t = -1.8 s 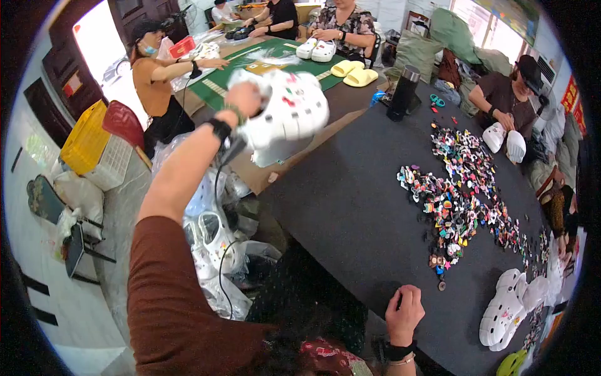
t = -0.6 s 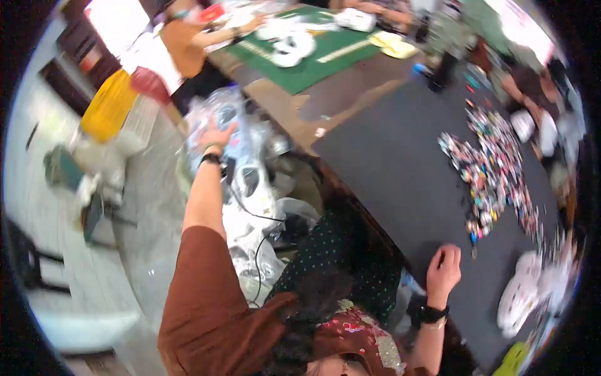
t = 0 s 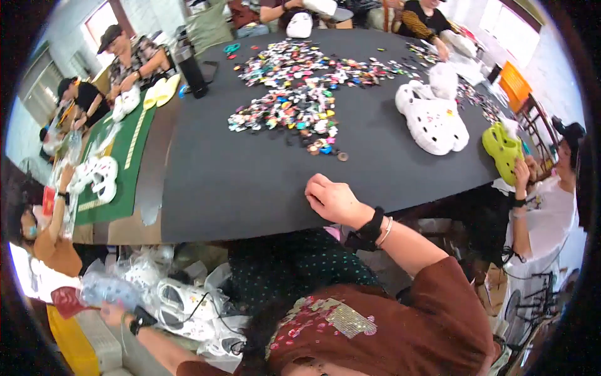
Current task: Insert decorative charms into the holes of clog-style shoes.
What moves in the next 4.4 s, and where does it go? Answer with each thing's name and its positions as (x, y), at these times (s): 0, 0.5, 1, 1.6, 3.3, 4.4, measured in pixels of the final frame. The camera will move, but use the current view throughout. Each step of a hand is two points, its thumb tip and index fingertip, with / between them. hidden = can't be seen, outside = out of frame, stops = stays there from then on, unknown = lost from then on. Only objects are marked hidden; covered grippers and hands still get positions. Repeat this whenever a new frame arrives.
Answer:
white clog with pink charm: (428, 126) (424, 126) (425, 121) (259, 201) stops
white clog with yellow charm: (451, 122) (444, 116) (444, 101) (222, 162) (230, 164) (230, 164)
left hand: (101, 299)/(103, 307) (112, 303)/(112, 308) (136, 292)/(127, 293) (120, 264)/(104, 254) (232, 202)/(226, 202) (256, 183)/(253, 173)
right hand: (313, 196)/(313, 194) (432, 123)/(433, 96) (435, 119)/(436, 95) (267, 163)/(257, 157) (306, 203)/(310, 186) (298, 139)/(298, 132)

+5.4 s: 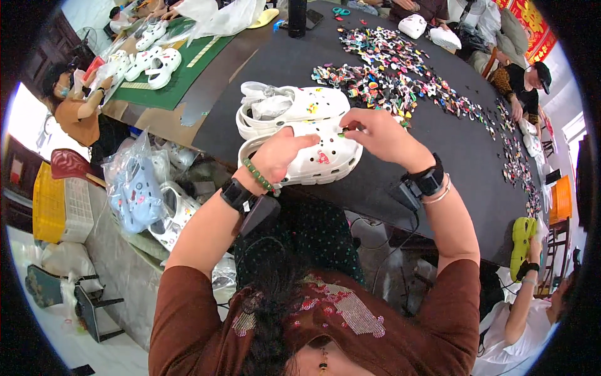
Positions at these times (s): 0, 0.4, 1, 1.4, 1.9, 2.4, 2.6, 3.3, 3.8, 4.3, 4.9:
white clog with pink charm: (308, 155) (304, 157) (304, 159) (300, 163) (306, 159) (305, 152) (317, 153) stops
green charm: (342, 133) (335, 154) (333, 152) (334, 157) (337, 159) (332, 151) (339, 152) (344, 151) stops
left hand: (319, 137)/(320, 130) (320, 136)/(328, 131) (324, 137)/(329, 138) (327, 139)/(335, 134) (329, 142)/(336, 135) (319, 134)/(325, 132) (320, 133)/(322, 127) (327, 129)/(324, 136) (284, 92)/(278, 94) (311, 97)/(289, 107) (307, 99)/(299, 104)
right hand: (350, 132)/(348, 125) (339, 154)/(337, 150) (344, 146)/(340, 150) (341, 154)/(342, 150) (342, 154)/(342, 111) (337, 150)/(335, 112) (384, 133)/(389, 119) (381, 125)/(377, 116) (383, 125)/(381, 119) (375, 109)/(378, 102) (366, 93)/(367, 89)

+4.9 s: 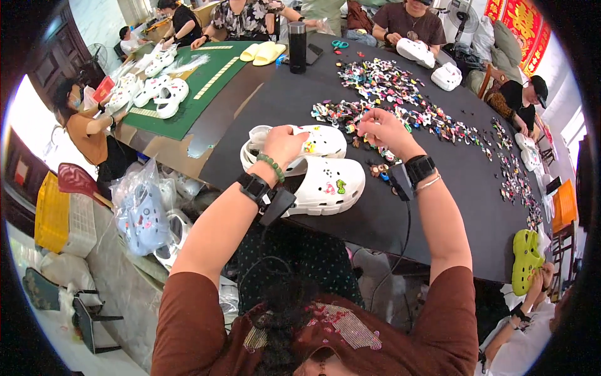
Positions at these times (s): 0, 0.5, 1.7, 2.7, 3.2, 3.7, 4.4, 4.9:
small dark charm: (362, 122) (326, 137) (326, 143) (321, 149) (326, 146) (325, 148) (324, 144) (326, 141)
left hand: (306, 135)/(299, 141) (303, 136)/(298, 139) (307, 139)/(300, 145) (308, 145)/(295, 154) (308, 142)/(295, 152) (308, 145)/(296, 154) (289, 143)/(283, 134) (285, 174)/(283, 151)
right hand: (361, 128)/(362, 124) (332, 143)/(330, 136) (326, 148)/(328, 141) (325, 152)/(320, 118) (327, 145)/(336, 128) (329, 149)/(335, 131) (360, 155)/(362, 144) (372, 194)/(373, 190)

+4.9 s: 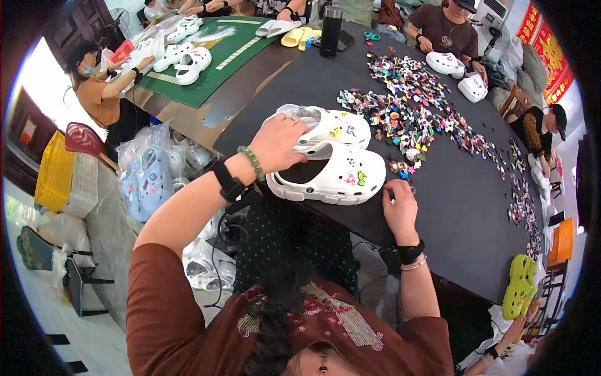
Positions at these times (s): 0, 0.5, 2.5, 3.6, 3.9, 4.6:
white clog with pink charm: (329, 175) (330, 178) (202, 69) (209, 73) stops
white clog with yellow charm: (324, 129) (323, 131) (217, 71) (224, 62) stops
clear plastic bag: (146, 172) (146, 172) (146, 172) (146, 172) (152, 175) (134, 171)
left hand: (305, 158)/(306, 133) (306, 159)/(307, 145) (196, 74)/(186, 71) (124, 183)/(125, 181) (150, 185)/(135, 181) (125, 174)/(121, 178)
right hand: (388, 192)/(390, 188) (389, 193)/(390, 191) (385, 206)/(388, 200) (392, 189)/(394, 185) (394, 189)/(396, 186) (382, 188)/(385, 185)

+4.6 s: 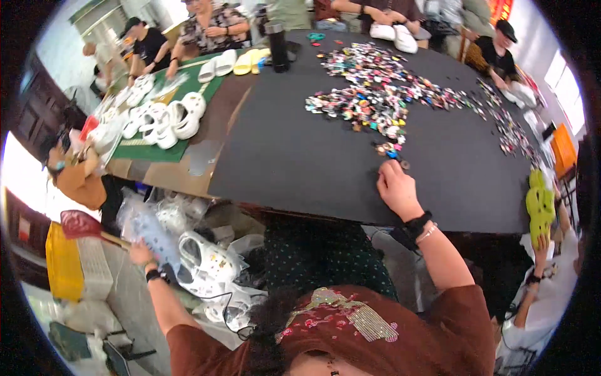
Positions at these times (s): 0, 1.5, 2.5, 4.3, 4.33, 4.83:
pair of light blue clogs: (152, 239) (338, 173) (305, 175) (354, 159) (353, 162) (346, 150)
clear plastic bag: (148, 232) (341, 175) (316, 170) (275, 188) (276, 186) (272, 178)
left hand: (140, 237)/(137, 242) (308, 199)/(320, 163) (293, 209)/(265, 162) (295, 227)/(284, 191) (299, 228)/(291, 193) (279, 209)/(291, 199)
right hand: (382, 176)/(384, 173) (394, 182)/(390, 172) (324, 168)/(331, 145) (362, 141)/(370, 135) (361, 142)/(369, 136) (342, 148)/(361, 143)

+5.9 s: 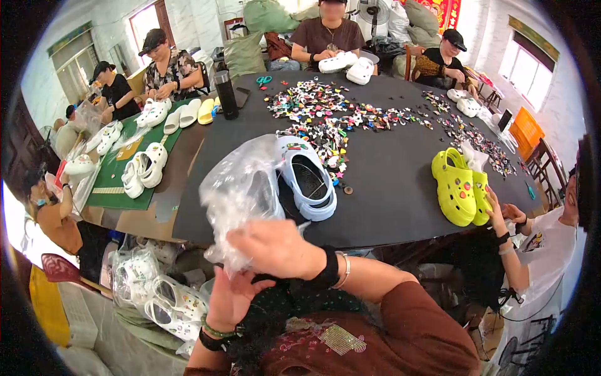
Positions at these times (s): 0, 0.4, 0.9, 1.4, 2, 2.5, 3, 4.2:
clear plastic bag: (239, 199) (215, 271) (204, 264) (232, 235) (203, 232) (112, 141) hidden hidden
left hand: (223, 267)/(241, 250) (220, 283)/(217, 264) (208, 267)/(191, 250) (215, 278)/(203, 242) (195, 240)/(188, 234) (124, 141)/(108, 148) (246, 218)/(230, 203) (258, 210)/(249, 200)
right hand: (251, 248)/(238, 232) (248, 289)/(233, 279) (239, 288)/(228, 233) (262, 241)/(245, 218) (251, 260)/(237, 241) (339, 210)/(332, 204) (340, 190)/(350, 184) (291, 244)/(291, 238)

